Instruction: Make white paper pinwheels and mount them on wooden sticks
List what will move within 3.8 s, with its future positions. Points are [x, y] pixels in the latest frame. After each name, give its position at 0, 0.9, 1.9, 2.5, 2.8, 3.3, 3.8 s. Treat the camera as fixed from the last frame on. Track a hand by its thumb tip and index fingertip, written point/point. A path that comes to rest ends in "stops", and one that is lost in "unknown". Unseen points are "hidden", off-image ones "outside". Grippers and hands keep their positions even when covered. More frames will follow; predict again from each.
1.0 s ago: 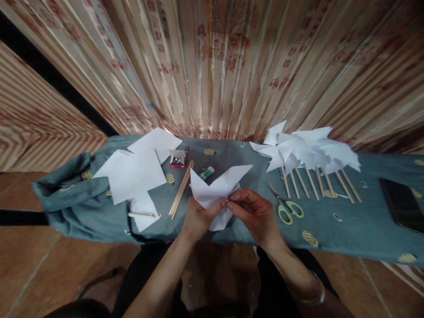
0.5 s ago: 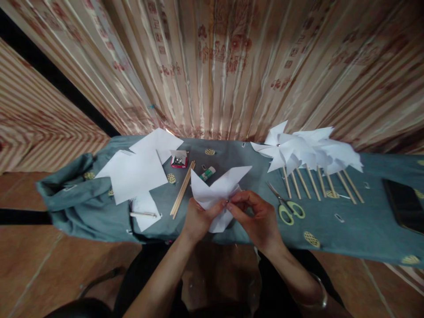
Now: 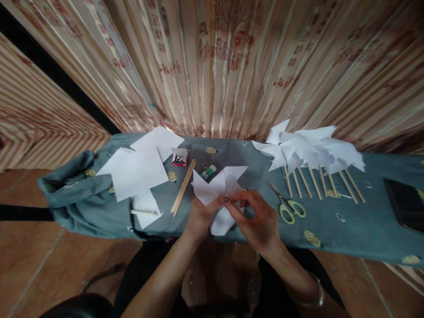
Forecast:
white paper pinwheel: [223, 193] [229, 199] [228, 198] [231, 196] stops
right hand: [229, 203]/[230, 203] [231, 207]/[229, 199] [230, 202]/[229, 196] [231, 199]/[231, 193] stops

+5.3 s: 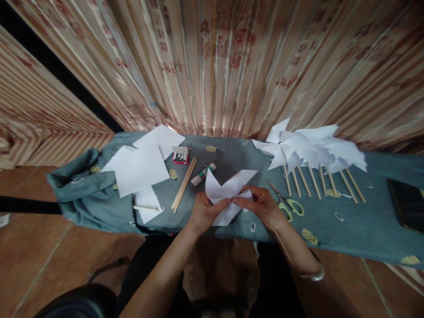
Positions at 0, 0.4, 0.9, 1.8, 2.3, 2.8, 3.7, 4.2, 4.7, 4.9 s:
white paper pinwheel: [229, 195] [225, 198] [220, 197] [237, 182] [238, 195] [232, 215] [240, 206] [247, 214] stops
wooden stick: [183, 184] [183, 184] [183, 184] [186, 176] [183, 180] [219, 210] [228, 207] [236, 205] stops
left hand: [232, 200]/[231, 195] [228, 201]/[227, 196] [221, 200]/[221, 196] [187, 180]/[188, 177] [198, 181]/[198, 178] [219, 213]/[216, 208] [229, 208]/[225, 218] [223, 213]/[219, 224] [221, 216]/[220, 221] [222, 215]/[222, 217]
right hand: [232, 200]/[233, 197] [227, 203]/[226, 196] [219, 201]/[220, 196] [242, 184]/[241, 183] [244, 196]/[241, 192] [244, 207]/[239, 208] [256, 201]/[245, 199] [257, 218]/[254, 199] [260, 216]/[252, 200] [257, 208]/[249, 203]

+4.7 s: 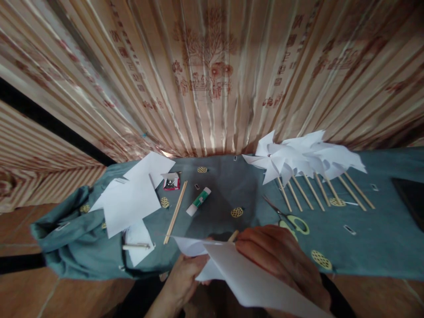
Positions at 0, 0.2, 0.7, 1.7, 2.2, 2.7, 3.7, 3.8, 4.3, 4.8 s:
white paper pinwheel: [232, 263] [232, 263] [227, 241] [231, 257] [232, 259] [232, 259] [234, 228] [235, 226] [253, 219] [251, 222]
wooden stick: [231, 240] [232, 239] [232, 238] [233, 237] [232, 238] [233, 240] hidden hidden [208, 238] [209, 238]
left hand: [213, 253]/[215, 257] [213, 254]/[216, 253] [218, 248]/[218, 262] [213, 254]/[216, 269] [209, 255]/[217, 265] [209, 253]/[218, 255] [219, 249]/[219, 258] [220, 243]/[222, 252] [218, 239]/[215, 240] [222, 240]/[220, 241]
right hand: [247, 261]/[234, 244] [243, 252]/[233, 247] [241, 232]/[236, 236] [248, 253]/[239, 245] [248, 258]/[238, 245] [250, 261]/[239, 251] [241, 232]/[235, 223] [241, 224]/[237, 219] [250, 220]/[238, 217] [242, 215]/[241, 210]

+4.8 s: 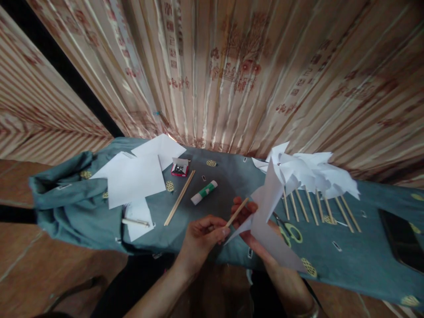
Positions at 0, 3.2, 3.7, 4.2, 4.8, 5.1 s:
white paper pinwheel: [262, 218] [262, 210] [239, 210] [226, 214] [209, 234] [208, 235]
wooden stick: [228, 223] [232, 223] hidden hidden hidden [195, 303]
left hand: [234, 229]/[228, 231] [232, 228]/[235, 229] [219, 231]/[221, 249] [206, 240]/[206, 253] [203, 266]/[207, 259] [205, 266]/[208, 259]
right hand: [255, 210]/[253, 206] [252, 207]/[249, 202] [243, 210]/[247, 209] [230, 216]/[231, 215] [212, 235]/[214, 233] [212, 235]/[215, 230]

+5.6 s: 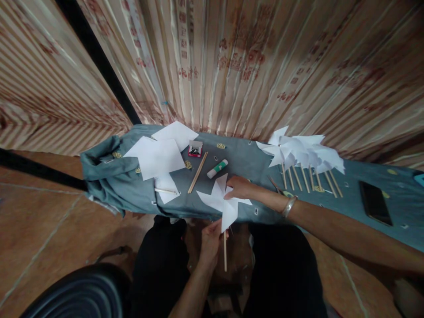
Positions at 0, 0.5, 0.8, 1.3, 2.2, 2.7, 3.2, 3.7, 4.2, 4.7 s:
white paper pinwheel: [223, 200] [223, 199] [223, 200] [224, 199] [225, 200] [225, 201] [225, 201] [225, 200] [227, 198] [236, 175]
wooden stick: [225, 242] [229, 238] [229, 240] [230, 240] [240, 234] [236, 237] [221, 238] [242, 233] [240, 237] [241, 216]
left hand: [227, 221]/[231, 224] [231, 223]/[232, 227] [231, 224]/[230, 227] [231, 224]/[231, 227] [237, 218]/[238, 220] [235, 219]/[235, 223] [226, 220]/[227, 225] [238, 217]/[238, 220] [241, 221]/[241, 221] [244, 200]/[243, 204]
right hand: [225, 199]/[231, 196] [225, 199]/[230, 197] [225, 199]/[230, 197] [226, 200]/[226, 191] [226, 200]/[226, 188] [226, 198]/[225, 189] [226, 199]/[225, 189] [226, 199]/[225, 191] [227, 197]/[235, 194] [255, 167]/[247, 173]

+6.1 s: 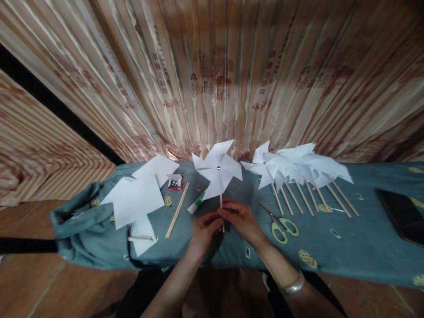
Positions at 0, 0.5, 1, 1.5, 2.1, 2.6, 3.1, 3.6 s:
white paper pinwheel: [219, 168] [218, 168] [229, 175] [223, 172] [223, 171] [221, 171] [233, 177] [225, 175]
wooden stick: [221, 203] [221, 204] [227, 211] [224, 206] [224, 211] [222, 207] [228, 213] [224, 208]
metal thumbtack: [219, 168] [218, 167] [229, 175] [223, 171] [222, 171] [221, 171] [233, 177] [225, 173]
left hand: [225, 219]/[224, 217] [226, 219]/[223, 217] [233, 227]/[228, 225] [229, 223]/[225, 221] [229, 223]/[225, 221] [227, 223]/[224, 221] [232, 231]/[228, 228] [229, 226]/[224, 223]
right hand: [219, 210]/[218, 211] [228, 201]/[226, 205] [250, 186]/[250, 181] [241, 193]/[244, 190] [232, 200]/[234, 200] [252, 190]/[252, 197] [259, 182]/[258, 181] [247, 189]/[248, 192]

